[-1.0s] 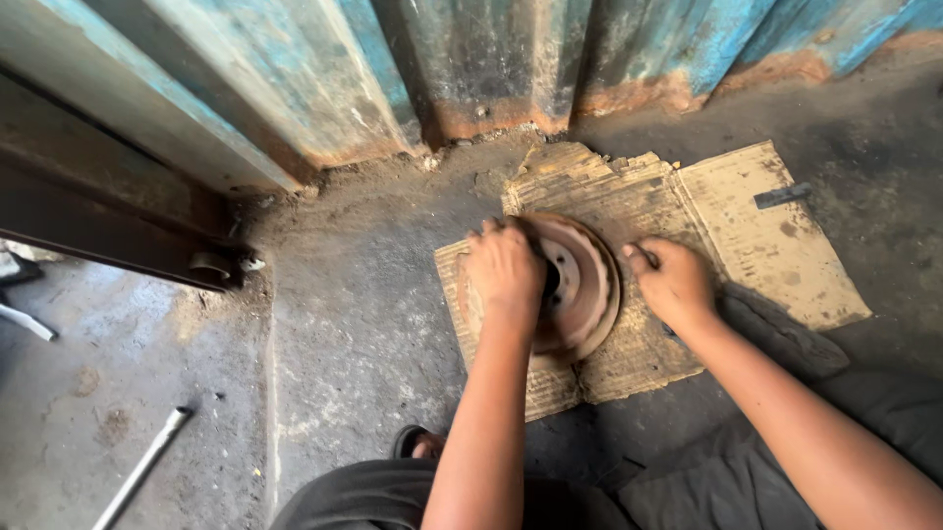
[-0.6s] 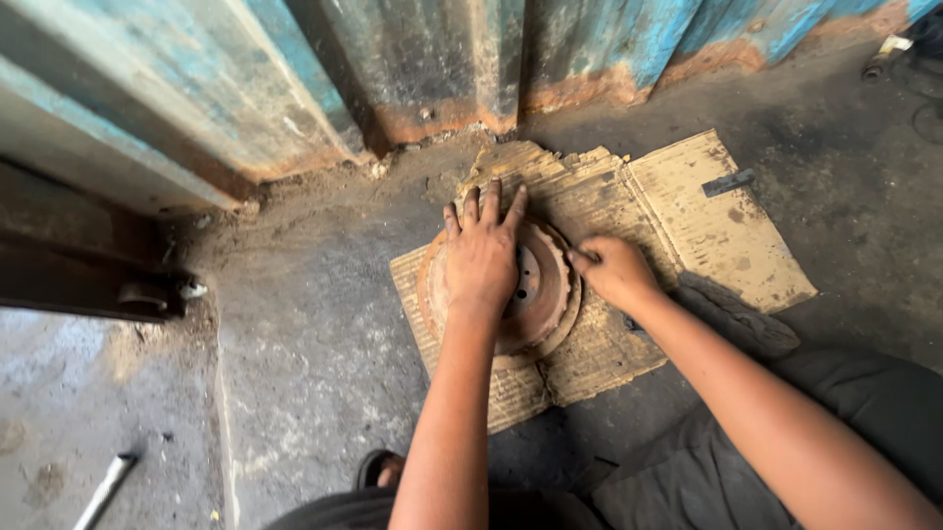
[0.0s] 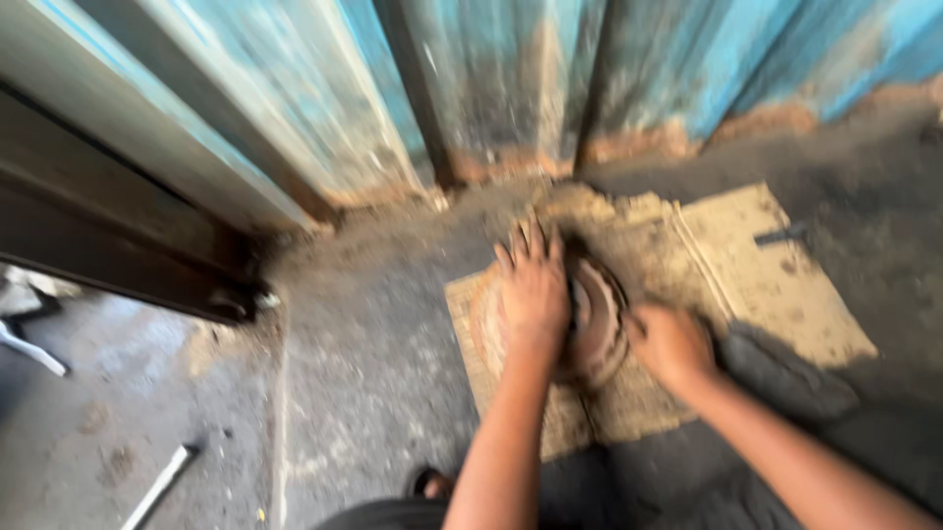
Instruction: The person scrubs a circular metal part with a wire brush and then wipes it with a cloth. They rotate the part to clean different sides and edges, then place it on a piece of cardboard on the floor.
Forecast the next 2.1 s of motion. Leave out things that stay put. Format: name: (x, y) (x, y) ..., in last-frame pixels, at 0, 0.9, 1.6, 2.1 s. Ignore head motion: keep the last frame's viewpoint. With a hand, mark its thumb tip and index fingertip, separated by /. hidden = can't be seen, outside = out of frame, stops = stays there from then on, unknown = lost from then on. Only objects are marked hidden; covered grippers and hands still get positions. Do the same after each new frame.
small dark scrubbing tool: (635, 324) (625, 287) (631, 284) (644, 316)
left hand: (551, 269)/(549, 223) (500, 239)/(480, 202) (606, 256)/(569, 223) (601, 258)/(568, 232)
right hand: (624, 313)/(633, 315) (622, 284)/(627, 281) (627, 286)/(632, 284) (630, 302)/(638, 306)

